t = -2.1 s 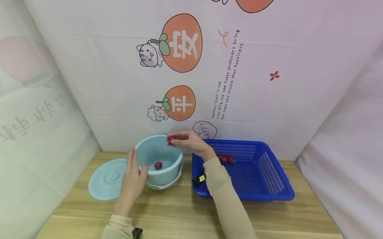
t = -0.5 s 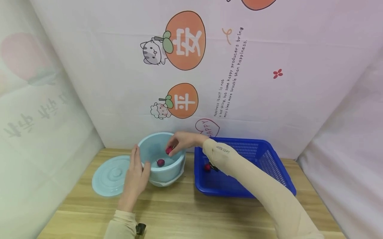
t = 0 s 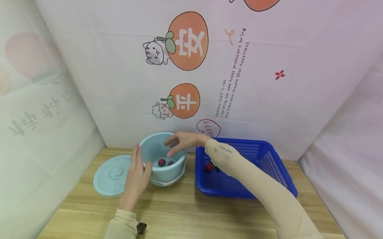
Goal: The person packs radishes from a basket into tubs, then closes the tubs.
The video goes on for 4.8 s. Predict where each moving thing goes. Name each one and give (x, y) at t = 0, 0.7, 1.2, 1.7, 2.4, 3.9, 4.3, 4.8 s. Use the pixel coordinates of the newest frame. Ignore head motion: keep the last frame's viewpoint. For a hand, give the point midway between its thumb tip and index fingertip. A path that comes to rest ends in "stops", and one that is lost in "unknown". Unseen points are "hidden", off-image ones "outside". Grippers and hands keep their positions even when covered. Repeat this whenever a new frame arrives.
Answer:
right hand: (170, 151) (171, 150) (173, 147) (177, 143) (192, 140) (231, 148) (229, 153) (229, 158)

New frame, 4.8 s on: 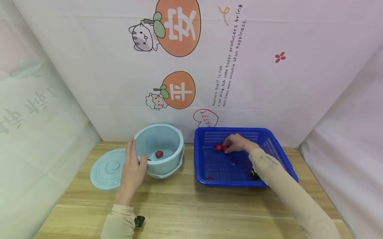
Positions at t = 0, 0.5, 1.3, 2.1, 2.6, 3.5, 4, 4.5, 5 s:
red radish: (226, 148) (224, 148) (224, 148) (214, 136) (205, 129) (164, 134) (162, 139) (159, 148) (159, 149)
right hand: (228, 149) (228, 149) (227, 150) (218, 135) (208, 128) (172, 132) (169, 137) (167, 147) (168, 149)

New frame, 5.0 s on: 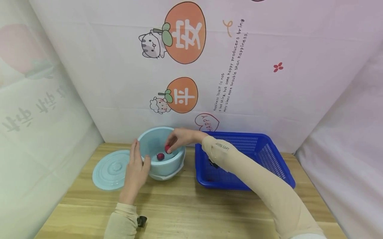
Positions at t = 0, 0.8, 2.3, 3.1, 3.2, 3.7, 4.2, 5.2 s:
right hand: (171, 150) (166, 147) (183, 136) (221, 136) (222, 137) (220, 144) (219, 150) (218, 152)

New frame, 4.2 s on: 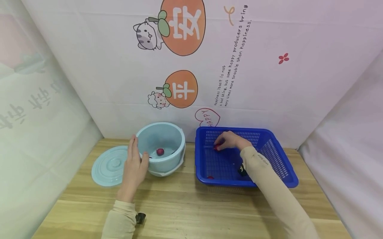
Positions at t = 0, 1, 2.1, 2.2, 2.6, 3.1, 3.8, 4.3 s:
red radish: (218, 146) (217, 146) (217, 146) (215, 145) (211, 135) (211, 124) (185, 130) (171, 133)
right hand: (220, 147) (219, 149) (218, 148) (218, 147) (215, 135) (215, 124) (190, 131) (177, 133)

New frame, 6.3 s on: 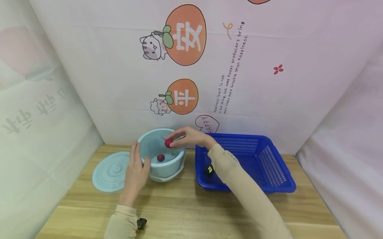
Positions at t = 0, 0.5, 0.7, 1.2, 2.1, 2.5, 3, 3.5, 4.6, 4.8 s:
red radish: (169, 143) (167, 147) (166, 154) (158, 161) stops
right hand: (172, 144) (170, 149) (170, 147) (172, 145) (179, 141) (190, 140) (219, 139) (216, 147) (213, 183) (213, 183)

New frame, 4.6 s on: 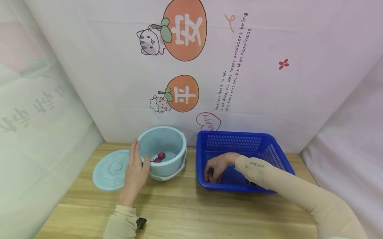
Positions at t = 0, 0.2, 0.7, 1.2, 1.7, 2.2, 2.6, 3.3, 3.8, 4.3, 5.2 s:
red radish: (209, 179) (209, 178) (208, 168) (214, 145) (221, 132) (191, 137) (172, 135) (165, 143) (163, 149) (163, 150) hidden
right hand: (215, 183) (214, 183) (211, 169) (218, 144) (225, 131) (196, 135) (176, 134) (169, 144) (168, 151) (167, 150) (169, 140)

